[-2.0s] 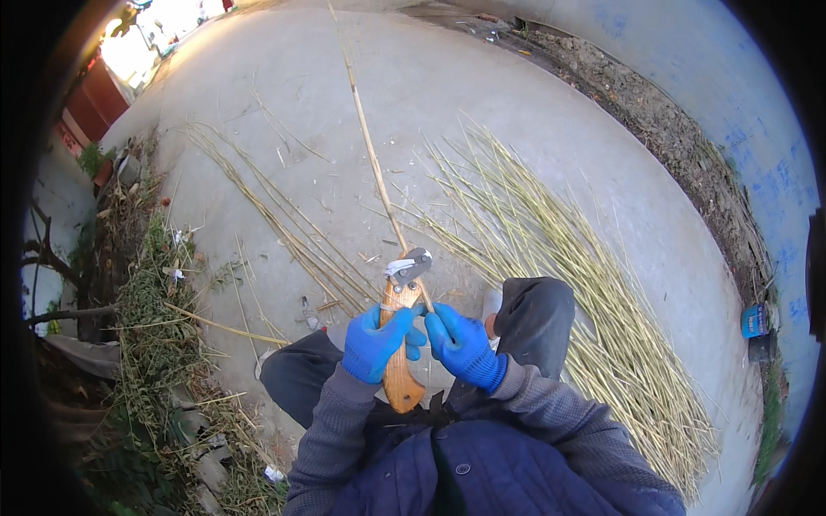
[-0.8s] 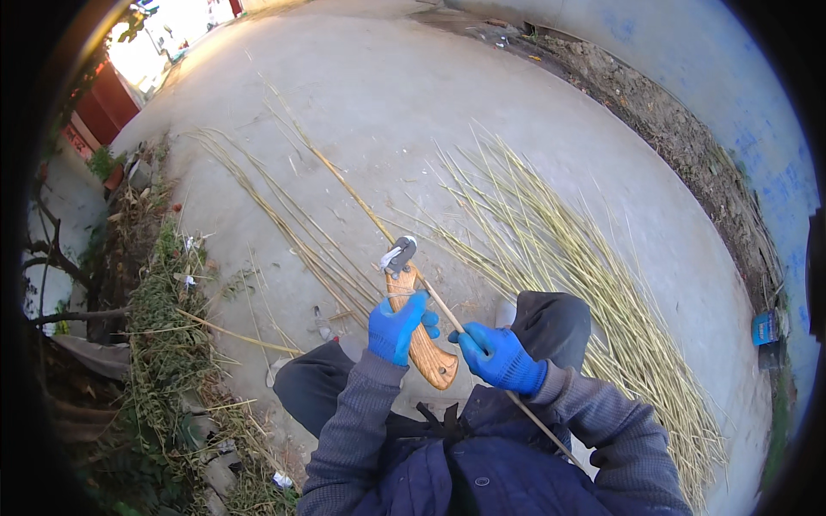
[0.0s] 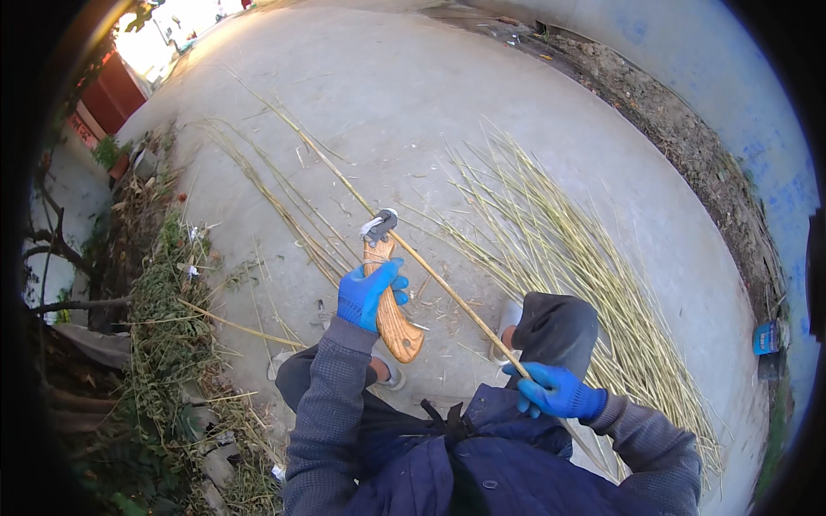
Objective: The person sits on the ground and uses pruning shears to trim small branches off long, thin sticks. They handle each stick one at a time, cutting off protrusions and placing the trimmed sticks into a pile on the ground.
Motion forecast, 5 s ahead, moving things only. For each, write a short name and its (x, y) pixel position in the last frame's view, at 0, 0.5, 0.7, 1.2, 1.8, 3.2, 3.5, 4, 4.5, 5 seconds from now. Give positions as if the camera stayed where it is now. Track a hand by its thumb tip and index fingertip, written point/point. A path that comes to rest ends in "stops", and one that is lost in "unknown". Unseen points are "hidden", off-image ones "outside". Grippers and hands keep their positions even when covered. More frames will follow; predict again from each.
wooden-handled pruning shears: (385, 281) (310, 264) (296, 269) (330, 286) (379, 299) (300, 288) (318, 289) (307, 294) (314, 295) (328, 292)
long thin stick: (419, 262) (403, 318) (405, 327) (406, 313) (405, 280) hidden hidden hidden hidden hidden
long thin stick: (311, 208) (311, 208) (311, 208) (311, 208) (311, 208) (311, 208) (311, 208) (311, 208) (304, 179) (264, 156)
left hand: (387, 266)/(389, 260) (313, 254)/(316, 253) (296, 255)/(299, 252) (331, 273)/(335, 270) (372, 281)/(374, 277) (299, 271)/(305, 266) (317, 272)/(323, 267) (313, 288)/(319, 288) (322, 294)/(328, 294) (331, 281)/(338, 278)
right hand: (524, 382)/(510, 376) (543, 419)/(534, 414) (562, 428)/(551, 415) (499, 383)/(495, 379) (521, 377)/(518, 368) (705, 402)/(707, 402) (619, 287)/(626, 282) (411, 294)/(418, 291) (409, 298)/(413, 295) (429, 260)/(436, 261)

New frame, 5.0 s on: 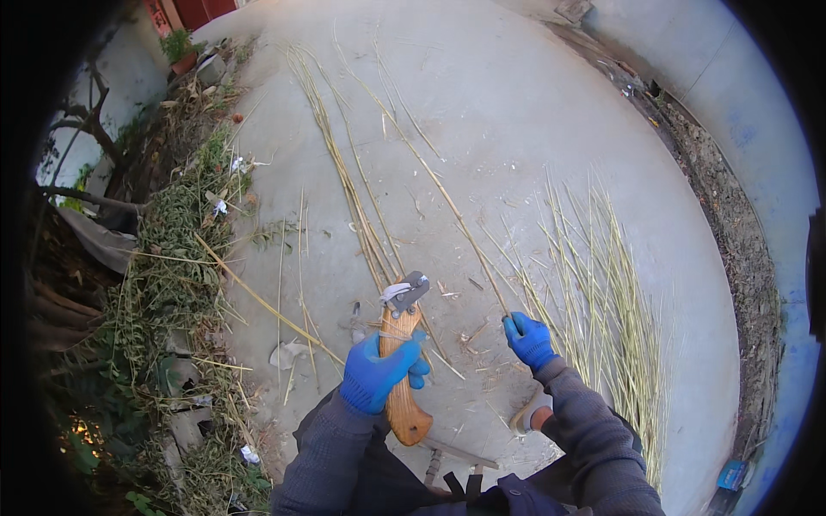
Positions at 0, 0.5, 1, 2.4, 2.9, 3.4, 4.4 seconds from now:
wooden-handled pruning shears: (400, 355) (406, 349) (411, 347) (409, 355) (458, 502) (453, 515) outside
long thin stick: (441, 190) (503, 215) (546, 255) (692, 319) (725, 282) (691, 288) (674, 336)
left hand: (413, 347)/(416, 337) (421, 335)/(424, 328) (426, 331)/(426, 327) (425, 340)/(424, 332) (473, 511)/(469, 497) outside/(459, 512) outside
right hand: (506, 322)/(511, 325) (555, 311)/(559, 310) (661, 386)/(664, 388) (691, 466)/(684, 466) (628, 438)/(597, 422) (593, 445)/(570, 427) (647, 412)/(608, 399)

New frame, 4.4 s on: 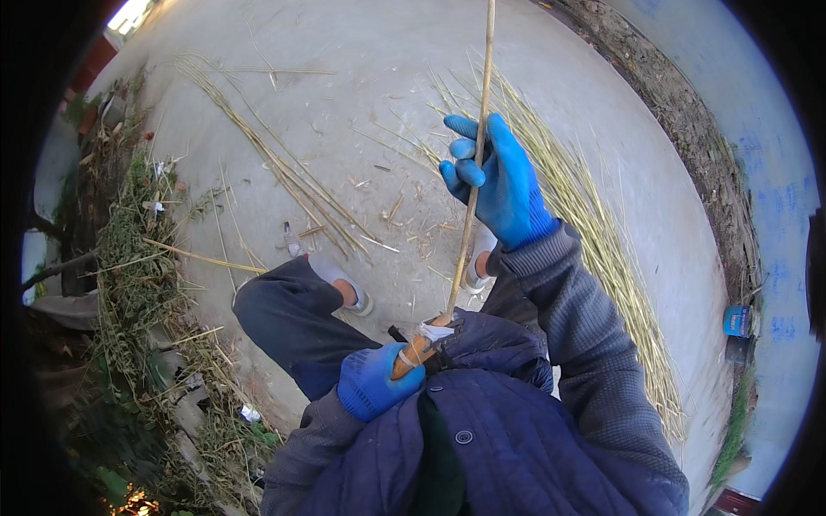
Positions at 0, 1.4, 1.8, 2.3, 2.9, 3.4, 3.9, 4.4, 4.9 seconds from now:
wooden-handled pruning shears: (408, 359) (387, 206) (301, 159) (366, 217) (342, 207) (301, 176) (371, 222) (278, 200) (195, 209)
long thin stick: (488, 71) (376, 106) (389, 193) (392, 177) (390, 193) (394, 216) (396, 191) (400, 256) (446, 256)
left hand: (420, 373)/(405, 354) (391, 181)/(399, 185) (301, 135)/(305, 135) (366, 190)/(373, 193) (344, 186)/(350, 184) (306, 157)/(309, 155) (364, 198)/(368, 195) (274, 180)/(277, 178) (186, 195)/(187, 196)
right hand: (494, 134)/(450, 140) (427, 219)/(428, 205) (535, 350)/(532, 332) (453, 267)/(443, 267) (467, 266)/(453, 251) (524, 338)/(517, 321) (439, 249)/(430, 248) (529, 350)/(517, 333) (647, 350)/(646, 346)

